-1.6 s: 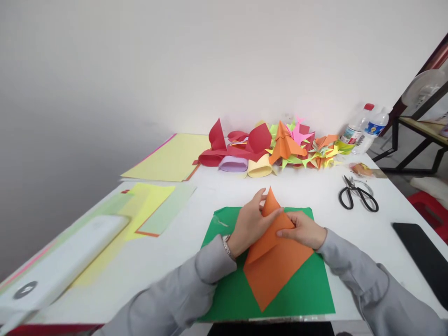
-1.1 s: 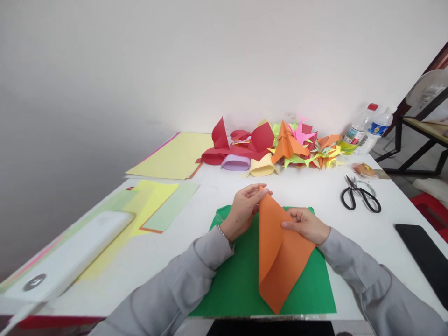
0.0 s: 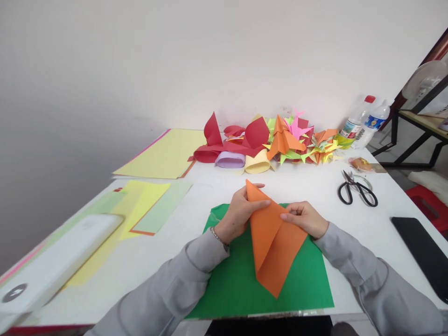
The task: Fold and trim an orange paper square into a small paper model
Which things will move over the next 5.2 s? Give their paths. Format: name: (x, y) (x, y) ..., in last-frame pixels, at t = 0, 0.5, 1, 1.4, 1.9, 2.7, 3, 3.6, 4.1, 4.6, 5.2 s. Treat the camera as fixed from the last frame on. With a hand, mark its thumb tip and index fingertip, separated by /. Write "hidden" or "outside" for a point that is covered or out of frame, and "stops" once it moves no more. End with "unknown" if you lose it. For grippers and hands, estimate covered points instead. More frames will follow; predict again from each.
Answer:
orange paper sheet: (274, 241) (274, 241) (275, 241) (276, 240) (280, 234) (295, 216) (296, 216) (290, 222) (286, 184) (284, 194) (288, 197)
left hand: (273, 200)/(264, 186) (273, 200)/(263, 186) (273, 202)/(264, 186) (261, 186)/(260, 187) (261, 187)/(258, 189) (267, 201)/(265, 191) (261, 207)/(260, 197) (259, 193)/(252, 194) (266, 198)/(266, 197) (271, 206)/(267, 209) (274, 210)/(278, 202)
right hand: (281, 215)/(283, 221) (280, 219)/(285, 221) (281, 214)/(283, 220) (282, 212)/(284, 220) (284, 210)/(286, 216) (295, 198)/(297, 196) (296, 197)/(298, 194) (304, 187)/(303, 191) (338, 185)/(335, 168) (285, 215)/(278, 207) (298, 199)/(302, 210)

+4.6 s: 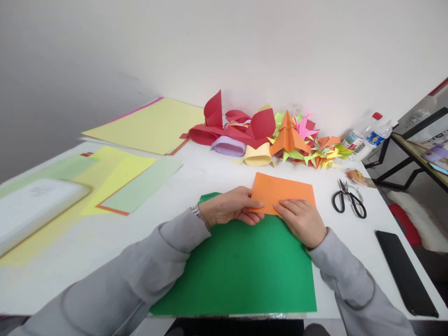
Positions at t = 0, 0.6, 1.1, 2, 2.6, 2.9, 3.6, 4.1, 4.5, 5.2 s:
left hand: (270, 204)/(264, 206) (272, 209)/(276, 200) (273, 215)/(276, 206) (274, 208)/(278, 195) (275, 210)/(278, 194) (276, 207)/(275, 193) (275, 208)/(275, 195) (275, 209)/(267, 191) stops
right hand: (281, 215)/(274, 206) (297, 200)/(298, 212) (292, 199)/(296, 209) (293, 187)/(293, 188) (294, 191)/(289, 186) (291, 194)/(287, 190) stops

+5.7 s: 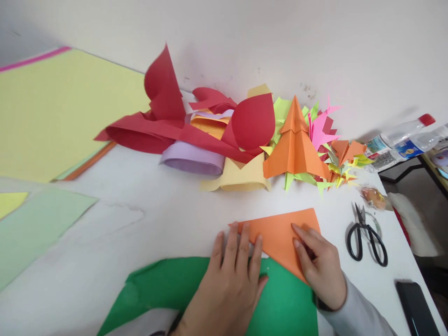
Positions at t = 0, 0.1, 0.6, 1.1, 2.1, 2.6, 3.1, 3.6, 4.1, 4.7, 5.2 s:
right hand: (298, 242)/(291, 225) (298, 242)/(291, 225) (298, 240)/(291, 223) (297, 238)/(290, 225) (297, 239)/(291, 224) (297, 238)/(290, 223) (297, 238)/(290, 224) (297, 239)/(290, 224) (297, 237)/(289, 224) (295, 238)/(290, 223) (288, 244)/(290, 227)

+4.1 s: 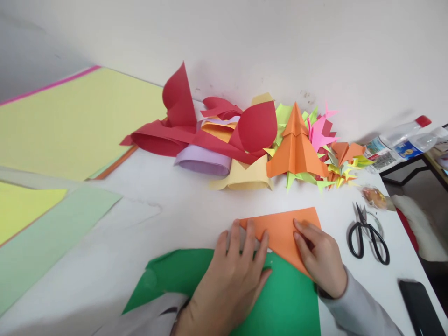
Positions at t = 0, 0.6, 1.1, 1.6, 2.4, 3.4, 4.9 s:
left hand: (270, 266)/(266, 233) (269, 266)/(266, 234) (267, 265)/(267, 233) (267, 264)/(263, 229) (267, 265)/(253, 229) (262, 261)/(251, 220) (263, 281)/(271, 235)
right hand: (298, 233)/(291, 222) (296, 234)/(292, 221) (290, 240)/(292, 225) (290, 242)/(292, 226) (294, 237)/(291, 225) (296, 233)/(291, 225) (297, 225)/(290, 220)

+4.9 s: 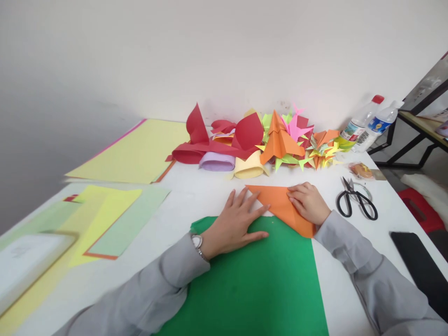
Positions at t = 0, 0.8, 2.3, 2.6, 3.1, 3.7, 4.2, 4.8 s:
left hand: (266, 235)/(270, 206) (273, 248)/(278, 215) (286, 272)/(295, 237) (287, 275)/(299, 242) (284, 280)/(296, 236) (286, 278)/(295, 234) (280, 245)/(267, 209) (268, 219)/(254, 195)
right hand: (290, 198)/(285, 196) (290, 198)/(285, 196) (290, 198)/(285, 197) (290, 198)/(285, 196) (284, 203)/(286, 196) (282, 208)/(282, 191) stops

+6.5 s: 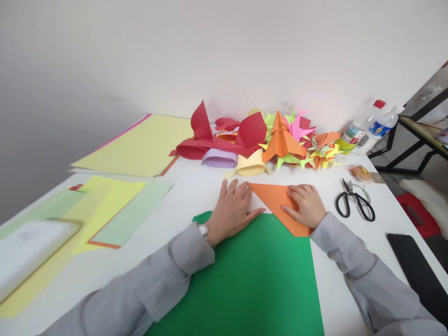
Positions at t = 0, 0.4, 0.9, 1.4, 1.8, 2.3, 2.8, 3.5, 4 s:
orange paper sheet: (283, 204) (283, 204) (283, 205) (283, 205) (280, 206) (272, 202) (277, 200) (262, 200) (265, 200)
left hand: (263, 209)/(254, 189) (260, 218)/(257, 194) (263, 223)/(262, 200) (278, 258)/(284, 226) (277, 222)/(278, 219) (276, 221)/(273, 222) (267, 216)/(269, 215) stops
right hand: (282, 207)/(285, 195) (283, 207)/(286, 195) (282, 207)/(286, 195) (282, 207)/(286, 195) (284, 211)/(283, 193) (284, 221)/(277, 218) (291, 220)/(279, 214) (290, 218)/(278, 210) (285, 221)/(277, 210)

